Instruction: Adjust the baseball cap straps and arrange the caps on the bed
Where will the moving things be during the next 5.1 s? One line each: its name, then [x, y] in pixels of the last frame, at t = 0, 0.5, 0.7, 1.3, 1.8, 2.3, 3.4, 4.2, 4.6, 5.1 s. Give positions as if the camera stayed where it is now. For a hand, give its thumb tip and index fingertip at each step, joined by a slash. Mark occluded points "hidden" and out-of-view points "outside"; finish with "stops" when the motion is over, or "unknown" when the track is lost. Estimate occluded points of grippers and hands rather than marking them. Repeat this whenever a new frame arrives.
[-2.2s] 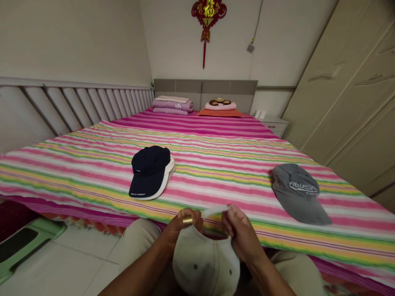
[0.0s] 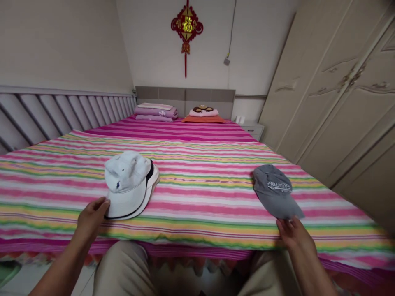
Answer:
gray "Always" baseball cap: [276, 190] [224, 200] [195, 224] [182, 282] [172, 284] [178, 288] [180, 290] [172, 289] [171, 288] [176, 292]
left hand: [111, 203]/[106, 199] [177, 211]/[191, 221] [178, 202]/[188, 203] [185, 244]/[191, 255] [183, 240]/[194, 231] [195, 242]/[192, 245] [194, 241]/[192, 248] [191, 242]/[190, 247] [188, 246]/[189, 252] [192, 243]/[189, 248]
right hand: [288, 215]/[291, 216] [231, 235]/[235, 233] [214, 264]/[211, 260] [215, 222]/[200, 224] [203, 246]/[206, 246] [202, 243]/[196, 235] [200, 240]/[200, 247] [197, 244]/[188, 236] [197, 245]/[195, 256] [198, 234]/[198, 241]

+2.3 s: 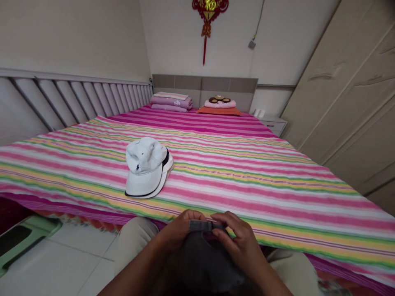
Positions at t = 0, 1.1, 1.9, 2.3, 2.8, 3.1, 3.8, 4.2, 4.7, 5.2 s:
gray "Always" baseball cap: [207, 261] [204, 263] [198, 262] [196, 261] [201, 265] [198, 265] [203, 263] [204, 253] [209, 249] [211, 227]
left hand: [209, 227]/[206, 229] [207, 226]/[205, 232] [204, 226]/[203, 230] [201, 229]/[201, 235] [205, 227]/[203, 231] [205, 223]/[200, 228] [204, 224]/[202, 226] [186, 209]/[186, 213] [192, 232]/[198, 224] [179, 230]/[183, 222]
right hand: [216, 229]/[211, 220] [214, 226]/[213, 232] [211, 229]/[202, 220] [210, 230]/[208, 239] [212, 220]/[211, 227] [213, 228]/[206, 219] [208, 227]/[208, 228] [231, 209]/[230, 217] [229, 227]/[225, 224] [247, 207]/[244, 205]

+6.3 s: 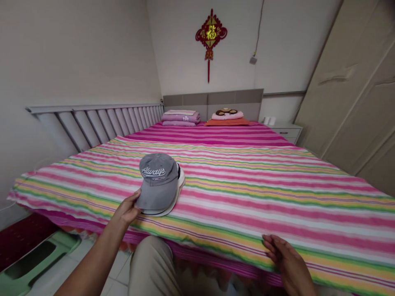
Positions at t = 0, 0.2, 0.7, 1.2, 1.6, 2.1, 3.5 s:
left hand: [142, 194]/[145, 186] [140, 195]/[141, 191] [142, 205]/[141, 208] [149, 200]/[147, 193] [150, 201]/[149, 194] [153, 206]/[151, 197] [184, 194]/[190, 215]
right hand: [271, 236]/[272, 236] [272, 237]/[273, 237] [271, 237]/[271, 237] [271, 238]/[272, 238] [270, 237]/[271, 238] [270, 235]/[271, 236] [301, 209]/[275, 219]

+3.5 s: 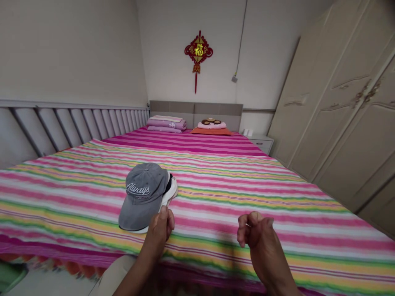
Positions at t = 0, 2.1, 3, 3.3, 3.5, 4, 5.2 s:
gray "Always" baseball cap: [144, 194] [145, 193] [151, 187] [192, 224] [205, 255] [215, 265] outside
left hand: [165, 206]/[170, 229] [130, 229]/[130, 232] [148, 222]/[140, 218] [180, 264]/[180, 242] outside/[193, 274] [177, 241]/[181, 243] [192, 238]/[194, 236]

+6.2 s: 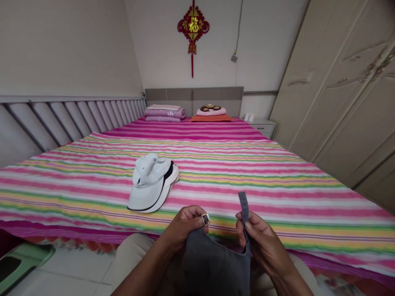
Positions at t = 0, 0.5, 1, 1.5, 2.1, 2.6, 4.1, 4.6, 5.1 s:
gray "Always" baseball cap: [217, 266] [219, 268] [215, 267] [211, 270] [213, 273] [215, 273] [211, 274] [208, 269] [212, 269]
left hand: [205, 219]/[206, 220] [213, 223]/[213, 222] [213, 223]/[213, 219] [210, 222]/[208, 219] [208, 225]/[208, 221] [210, 227]/[209, 222] [207, 238]/[206, 232] [206, 228]/[204, 234] [208, 238]/[208, 230]
right hand: [244, 220]/[237, 217] [228, 213]/[223, 220] [220, 217]/[220, 226] [219, 219]/[222, 232] [215, 223]/[219, 232] [215, 223]/[215, 229] [210, 230]/[214, 229] [210, 238]/[206, 234] [211, 232]/[215, 233]

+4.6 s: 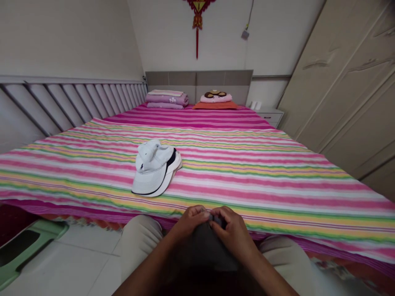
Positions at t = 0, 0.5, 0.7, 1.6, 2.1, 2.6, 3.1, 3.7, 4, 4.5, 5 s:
gray "Always" baseball cap: [210, 249] [214, 249] [215, 251] [218, 253] [218, 257] [217, 256] [216, 257] [219, 259] [215, 254] [211, 251] [213, 248]
left hand: [208, 213]/[206, 218] [211, 222]/[210, 214] [214, 224]/[212, 219] [218, 225]/[218, 223] [219, 230]/[222, 228] [216, 229]/[217, 231] [215, 231]/[215, 232] [218, 234]/[219, 234] [214, 223]/[214, 223] [214, 215]/[212, 217] [214, 215]/[213, 216]
right hand: [212, 222]/[208, 218] [213, 216]/[218, 217] [217, 213]/[221, 218] [220, 210]/[222, 213] [220, 210]/[221, 213] [220, 216]/[220, 218] [216, 228]/[219, 225] [218, 230]/[223, 225] [221, 219]/[221, 217] [217, 223]/[213, 224] [219, 219]/[214, 216]

